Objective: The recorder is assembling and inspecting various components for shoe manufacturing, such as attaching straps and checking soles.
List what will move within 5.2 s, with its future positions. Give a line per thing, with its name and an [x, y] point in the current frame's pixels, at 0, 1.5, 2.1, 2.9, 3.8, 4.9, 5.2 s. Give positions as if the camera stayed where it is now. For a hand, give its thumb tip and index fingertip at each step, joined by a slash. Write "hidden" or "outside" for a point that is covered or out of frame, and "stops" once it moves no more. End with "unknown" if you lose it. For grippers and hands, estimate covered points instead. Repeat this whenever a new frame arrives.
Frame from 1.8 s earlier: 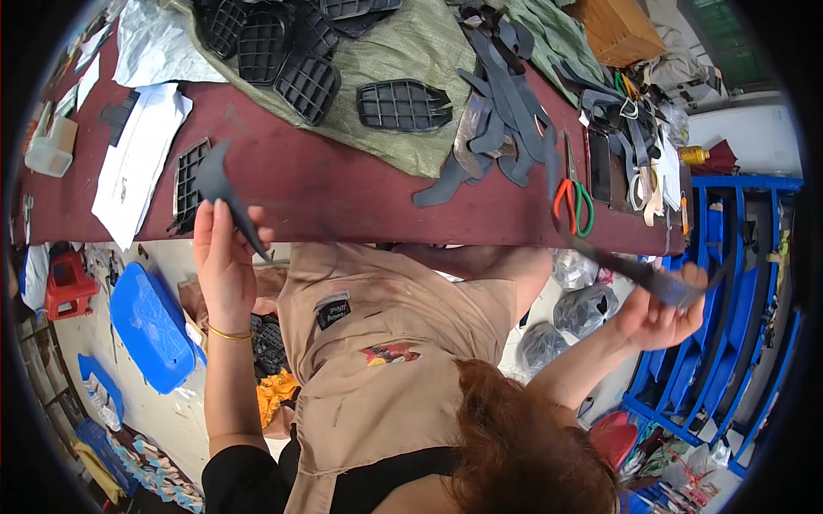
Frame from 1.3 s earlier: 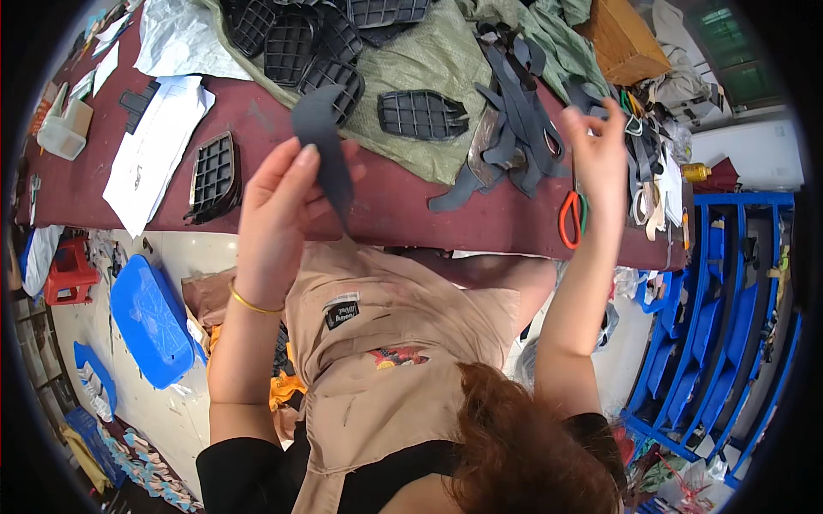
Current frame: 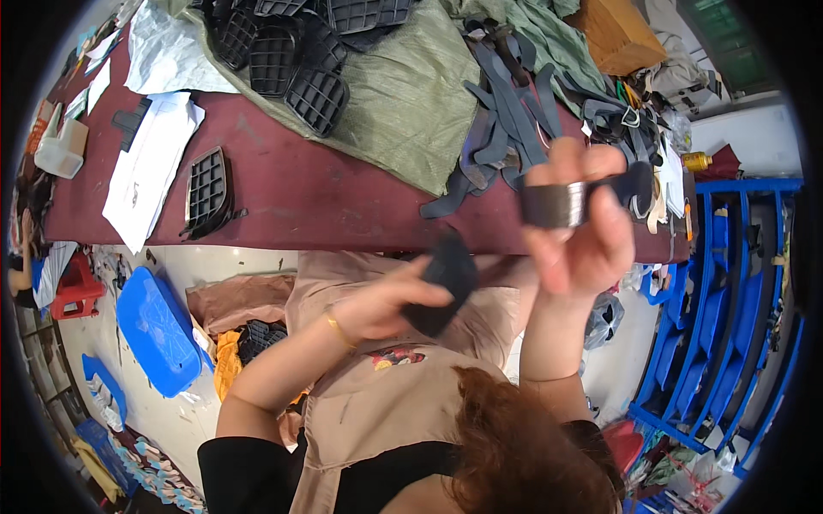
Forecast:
black plastic wedge sole with grid underside: [441, 283] [434, 233] [439, 267] [467, 327] [472, 229] [435, 244] [440, 242]
brown leather strip with grey backing: [572, 203] [449, 287] [465, 307] [487, 363] [418, 253] [413, 261] [416, 252]
left hand: [444, 276]/[467, 266] [424, 242]/[423, 207] [424, 277]/[439, 222] [429, 362]/[470, 296] [387, 192]/[396, 169] [408, 179]/[430, 190] [412, 179]/[434, 194]
right hand: [617, 197]/[594, 177] [480, 275]/[495, 264] [484, 274]/[496, 258] [477, 218]/[478, 205] [485, 228]/[492, 190] [446, 280]/[475, 205] [453, 204]/[466, 176]

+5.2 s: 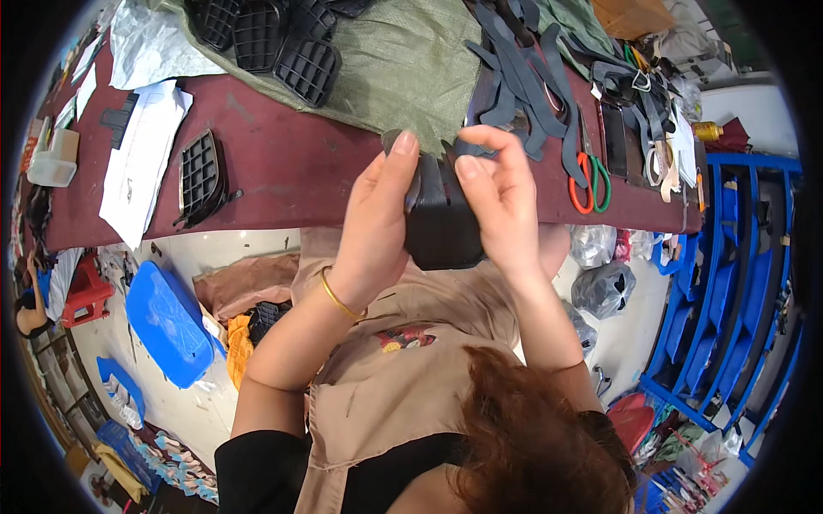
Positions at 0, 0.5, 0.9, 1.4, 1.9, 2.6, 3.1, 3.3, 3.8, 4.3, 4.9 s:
black plastic wedge sole with grid underside: [444, 212] [486, 204] [484, 232] [495, 183] [394, 194] [415, 196] [387, 214] [497, 154] [427, 194] [435, 222] [433, 244]
brown leather strip with grey backing: [418, 225] [449, 170] [468, 239] [486, 140] [357, 192] [396, 171] [375, 212] [495, 95] [408, 135] [434, 167] [440, 188]
left hand: [408, 144]/[433, 160] [451, 206]/[452, 136] [382, 132]/[440, 140] [497, 241]/[452, 137] [328, 131]/[429, 147] [381, 190]/[417, 123] [351, 127]/[402, 159] [431, 180]/[432, 214] [377, 163]/[391, 131] [416, 182]/[422, 159] [436, 196]/[444, 173]
right hand: [456, 170]/[468, 138] [533, 136]/[490, 128] [419, 258]/[462, 199] [569, 171]/[525, 143] [447, 226]/[445, 224] [436, 249]/[429, 256] [413, 254]/[438, 220] [496, 189]/[503, 171] [478, 200]/[442, 209] [468, 193]/[449, 184] [458, 190]/[459, 187]

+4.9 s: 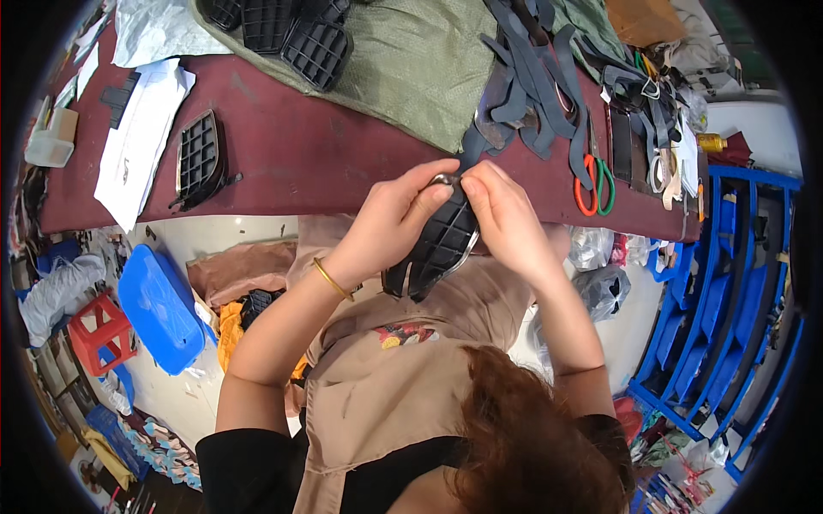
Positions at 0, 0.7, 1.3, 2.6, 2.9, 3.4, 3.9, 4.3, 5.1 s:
black plastic wedge sole with grid underside: [437, 238] [447, 193] [441, 202] [394, 218] [169, 135] [188, 144] [180, 228] [196, 245] [165, 169]
black soles edged with brown leather: [201, 158] [201, 158] [201, 158] [201, 158] [201, 158] [206, 150] [195, 204] [211, 220] [184, 163]
brown leather strip with grey backing: [447, 181] [455, 141] [455, 146] [405, 218] [162, 93] [180, 127] [182, 232] [198, 250] hidden
left hand: [444, 189]/[452, 166] [411, 170]/[412, 172] [397, 231]/[380, 273] [340, 217]/[348, 233] [157, 179]/[170, 220] [237, 177]/[190, 124] [237, 217]/[167, 219] [244, 234]/[175, 231] [205, 185]/[159, 148]
right hand: [466, 184]/[467, 181] [490, 156]/[480, 163] [481, 156]/[465, 139] [403, 267]/[398, 197] [398, 253]/[398, 152] [393, 232]/[386, 183] [384, 222]/[375, 196] [217, 220]/[194, 176] [249, 155]/[251, 136]

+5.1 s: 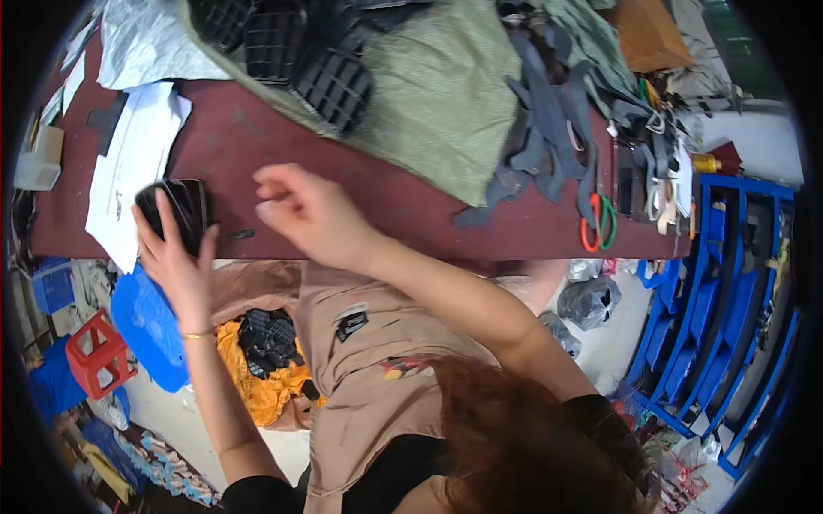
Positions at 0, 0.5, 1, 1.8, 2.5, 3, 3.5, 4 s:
brown leather strip with grey backing: hidden hidden [549, 139] [478, 179] [580, 253] [659, 401] [512, 184] [681, 249]
left hand: [211, 227]/[158, 191] [289, 147]/[284, 133] [553, 60]/[559, 71] [508, 153]/[516, 144] [559, 158]/[572, 159] [622, 87]/[611, 41] [499, 159]/[515, 127] [357, 94]/[331, 57]
right hand: [265, 207]/[264, 182] [564, 119]/[574, 115] [566, 166]/[560, 156] [596, 29]/[600, 21] [631, 310]/[643, 294] [683, 410]/[685, 399] [523, 313]/[470, 294] [690, 261]/[697, 237]

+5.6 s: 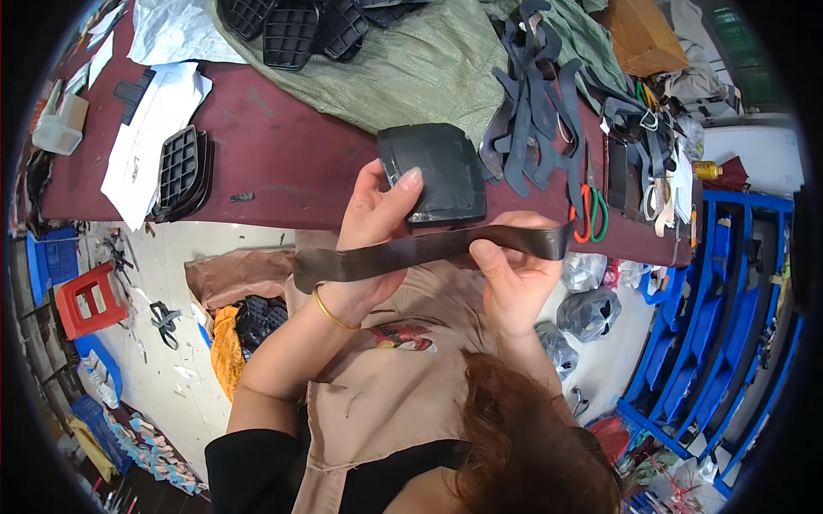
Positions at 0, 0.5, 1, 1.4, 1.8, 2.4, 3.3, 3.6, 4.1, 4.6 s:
black plastic wedge sole with grid underside: [432, 172] [431, 180] [432, 199] [431, 221] [425, 249] [431, 300] [514, 228] [494, 249] [465, 282] [455, 281]
brown leather strip with grey backing: [431, 247] [436, 237] [439, 258] [451, 281] [455, 306] [481, 343] [444, 306] [429, 300] [430, 308] [418, 300]
left hand: [409, 174]/[412, 158] [406, 179]/[412, 161] [420, 203]/[425, 175] [419, 231]/[433, 185] [406, 273]/[431, 201] [389, 345]/[427, 255] [433, 338]/[421, 322] [385, 277]/[379, 249] [427, 236]/[432, 212] [419, 219]/[427, 197]
right hand: [475, 250]/[508, 229] [472, 239]/[514, 219] [484, 235]/[503, 220] [483, 241]/[497, 225] [482, 247]/[498, 228] [503, 276]/[515, 255] [533, 243]/[541, 184] [513, 258]/[523, 204] [483, 287]/[488, 230] [466, 298]/[479, 224]

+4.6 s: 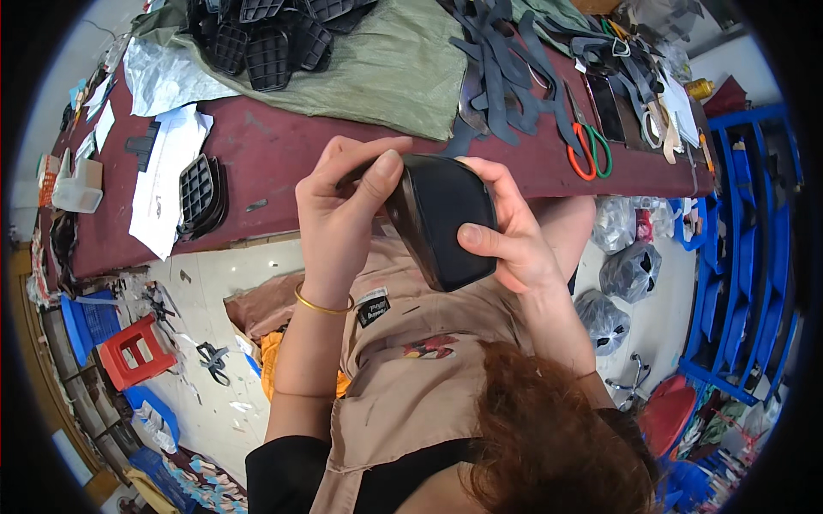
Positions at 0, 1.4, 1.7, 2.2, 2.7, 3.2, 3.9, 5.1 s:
black plastic wedge sole with grid underside: [449, 218] [474, 185] [403, 265] [476, 166] [482, 163] [396, 186] [413, 180] [408, 175]
brown leather strip with grey backing: [414, 242] [434, 158] [380, 273] [456, 134] [472, 124] [373, 148] [396, 131] [395, 130]
left hand: [392, 161]/[397, 142] [444, 187]/[438, 134] [382, 132]/[448, 135] [451, 183]/[424, 134] [470, 181]/[444, 140] [300, 153]/[398, 114] [329, 135]/[409, 138] [379, 150]/[383, 133]
right hand: [461, 231]/[459, 163] [507, 121]/[468, 122] [513, 191]/[478, 174] [530, 130]/[491, 123] [538, 144]/[491, 129] [447, 209]/[430, 231] [422, 203]/[423, 192] [427, 150]/[423, 141]

